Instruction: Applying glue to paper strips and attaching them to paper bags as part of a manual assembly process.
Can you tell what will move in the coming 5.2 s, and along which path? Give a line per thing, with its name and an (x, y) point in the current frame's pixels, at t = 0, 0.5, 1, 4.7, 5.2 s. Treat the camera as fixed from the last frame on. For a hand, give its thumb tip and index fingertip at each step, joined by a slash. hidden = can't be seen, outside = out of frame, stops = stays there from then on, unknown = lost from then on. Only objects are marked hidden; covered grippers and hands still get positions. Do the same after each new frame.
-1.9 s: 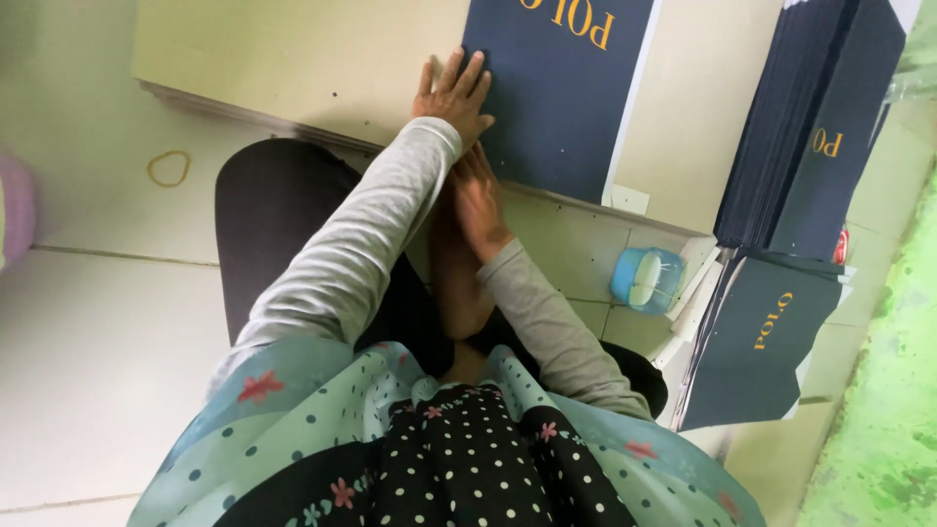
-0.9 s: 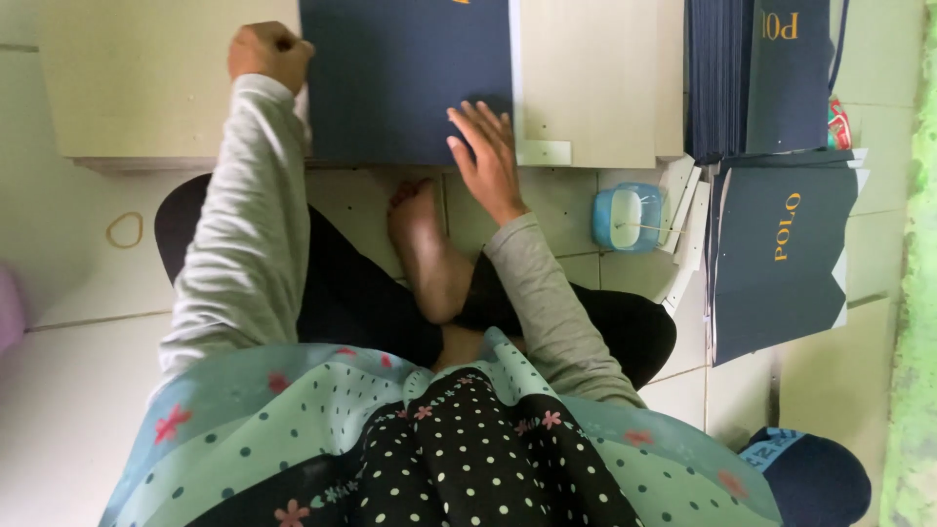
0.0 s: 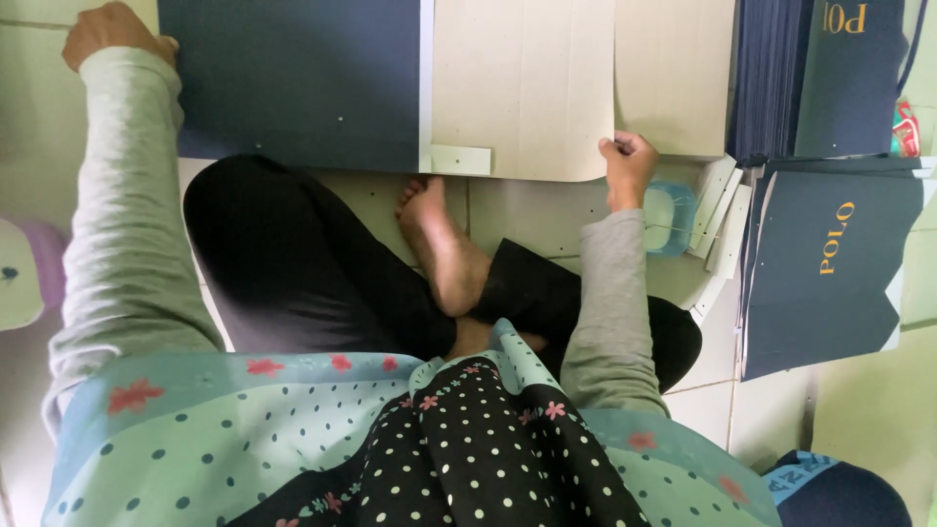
navy POLO paper bag: (381, 81) (324, 67) (322, 60) (295, 127) (298, 124)
left hand: (161, 40)/(105, 28) (436, 33)/(442, 42) (412, 80)/(394, 29) unknown
right hand: (603, 146)/(609, 137) (480, 122)/(485, 121) (489, 53)/(516, 10) (498, 184)/(504, 181) (501, 177)/(494, 183)

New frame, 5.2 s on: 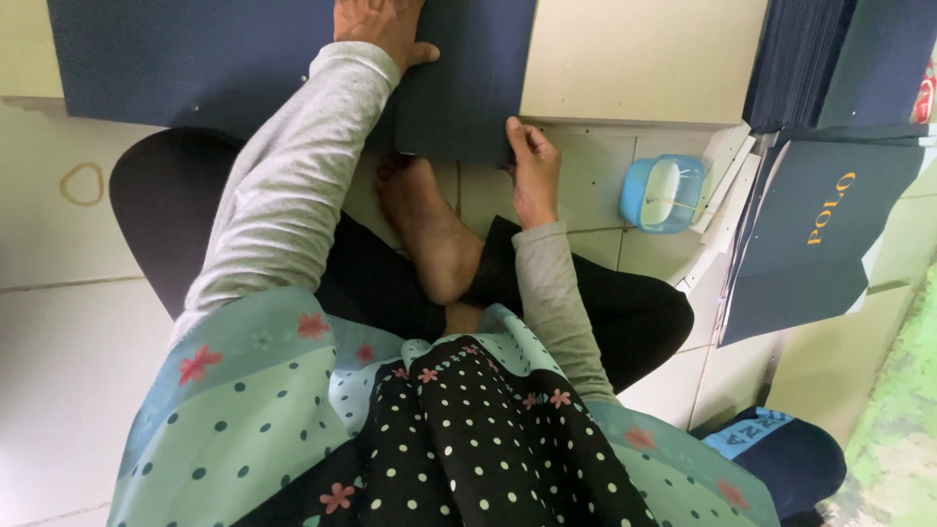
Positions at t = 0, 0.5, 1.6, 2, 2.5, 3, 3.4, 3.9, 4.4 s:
navy POLO paper bag: (286, 62) (283, 53) outside outside outside outside outside outside (326, 38)
right hand: (513, 126)/(504, 133) (506, 128)/(525, 108) outside outside outside unknown

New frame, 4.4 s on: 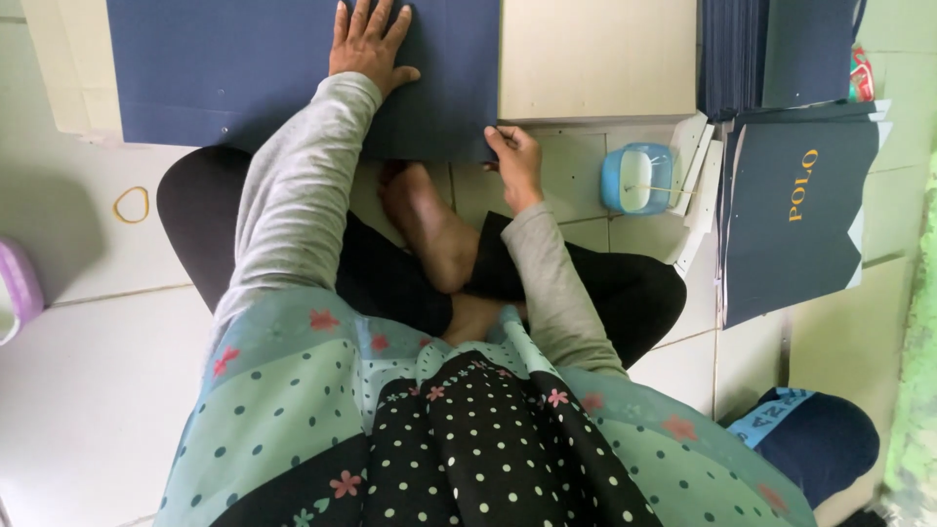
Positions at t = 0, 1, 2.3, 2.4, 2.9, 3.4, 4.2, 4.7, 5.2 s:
navy POLO paper bag: (300, 70) (334, 79) (757, 216) (783, 239) (828, 303) (827, 299) (797, 235) stops
unfolded navy and cream bag sheet: hidden (616, 87) (616, 87) (616, 87) (616, 87) (616, 87) (616, 87) (506, 49) (443, 42)
left hand: (415, 74)/(404, 9) (161, 85)/(146, 62) (755, 137)/(763, 125) (806, 150)/(808, 144) (805, 203)/(784, 182) (795, 217)/(772, 190) (609, 117)/(629, 89) (588, 114)/(592, 89) (497, 38)/(488, 55)
right hand: (489, 133)/(489, 135) (491, 154)/(490, 143) (764, 340)/(764, 341) (773, 355)/(775, 355) (771, 377)/(768, 380) (773, 362)/(779, 369) (782, 265)/(786, 261) (573, 162)/(573, 148) (554, 162)/(559, 147)

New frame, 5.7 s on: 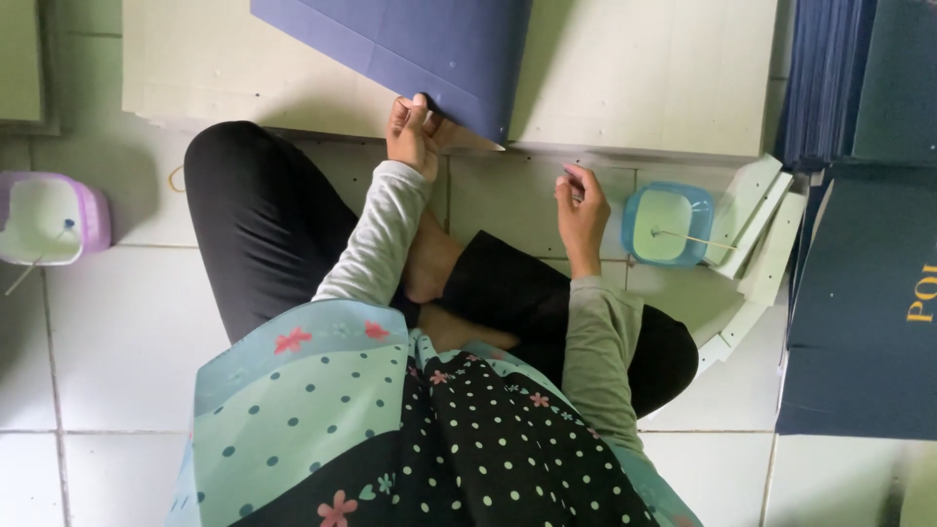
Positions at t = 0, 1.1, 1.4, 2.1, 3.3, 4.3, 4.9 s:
unfolded navy and cream bag sheet: (366, 59) (441, 93) (508, 75) (567, 33) (536, 61) (469, 76) (469, 76)
left hand: (419, 101)/(416, 111) (437, 152)/(444, 134) (204, 123)/(143, 115) (489, 122)/(493, 112) (181, 71)/(153, 70) (438, 75)/(447, 45) (647, 177)/(680, 137)
right hand: (561, 184)/(565, 169) (605, 158)/(599, 160) (612, 164)/(590, 159) (578, 161)/(581, 166) (600, 145)/(602, 147) (790, 236)/(806, 226) (766, 266)/(805, 254)

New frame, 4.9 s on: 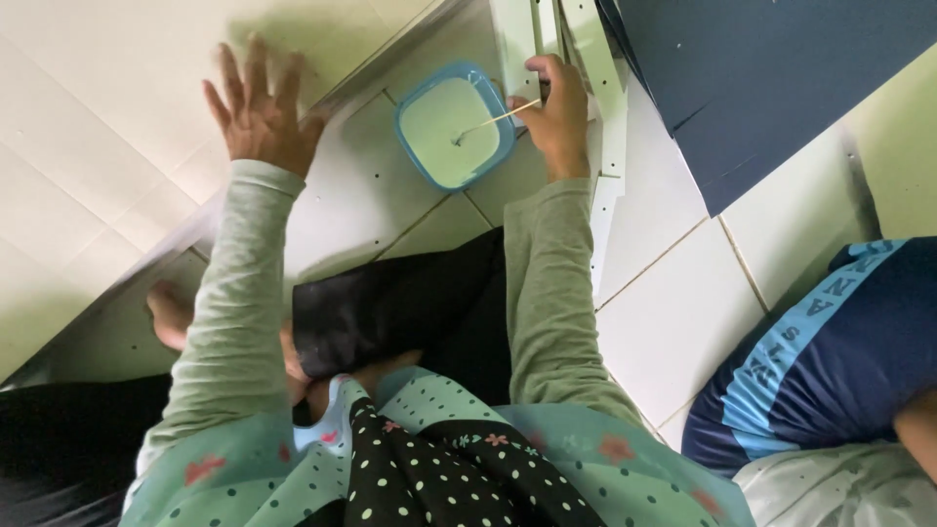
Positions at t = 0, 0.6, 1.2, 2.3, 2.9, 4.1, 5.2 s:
white punched paper strip: (549, 37) (543, 33) (549, 36) (583, 29) (391, 84) (295, 262) (278, 242)
white punched paper strip: hidden (530, 32) (537, 35) (526, 37) (349, 104) hidden hidden
thin wooden glue stick: (498, 119) (498, 119) (498, 119) (498, 119) hidden (471, 127) (430, 153)
left hand: (323, 115)/(299, 53) (532, 42)/(514, 1) (542, 42)/(542, 5) (523, 55)/(527, 39) (360, 129)/(353, 90) (309, 290)/(293, 267) (277, 264)/(280, 250)
right hand: (511, 104)/(527, 65) (537, 88)/(548, 50) (554, 69)/(554, 44) (586, 58)/(587, 38) (437, 135)/(429, 116) (460, 141)/(453, 141) (407, 185)/(401, 180)

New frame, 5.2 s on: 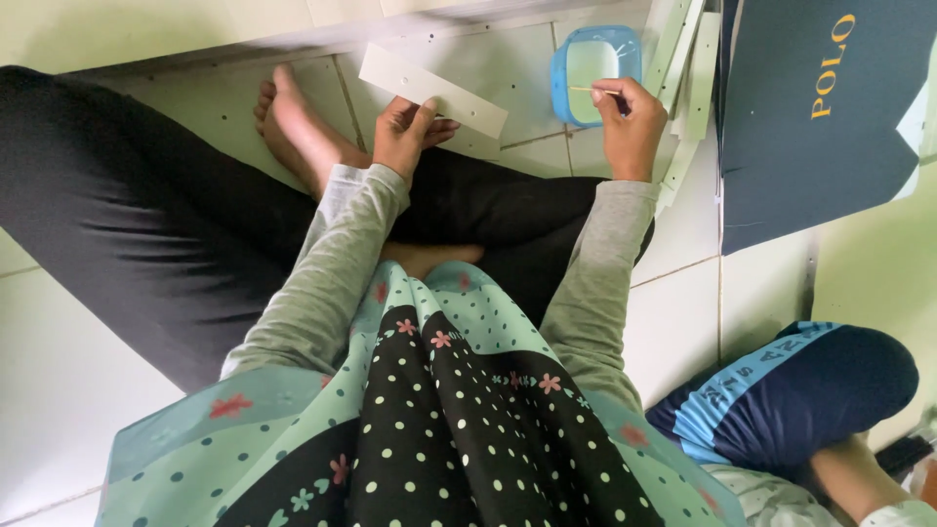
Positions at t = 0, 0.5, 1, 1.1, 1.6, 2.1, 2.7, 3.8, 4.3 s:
thin wooden glue stick: (594, 89) (592, 89) (590, 87) (589, 88) (631, 81) (484, 92) (473, 93) (485, 89) (469, 93)
left hand: (433, 108)/(438, 98) (431, 110)/(435, 100) (431, 114)/(435, 100) (431, 113)/(435, 101) (434, 112)/(438, 102) (441, 119)/(448, 109) (406, 95)/(442, 104) (413, 100)/(435, 110) (417, 100)/(440, 107)
right hand: (594, 98)/(595, 89) (597, 97)/(593, 90) (585, 91)/(586, 79) (584, 92)/(581, 88) (634, 80)/(640, 61) (488, 92)/(492, 83) (477, 93)/(484, 85) (488, 90)/(491, 83) (472, 92)/(477, 86)

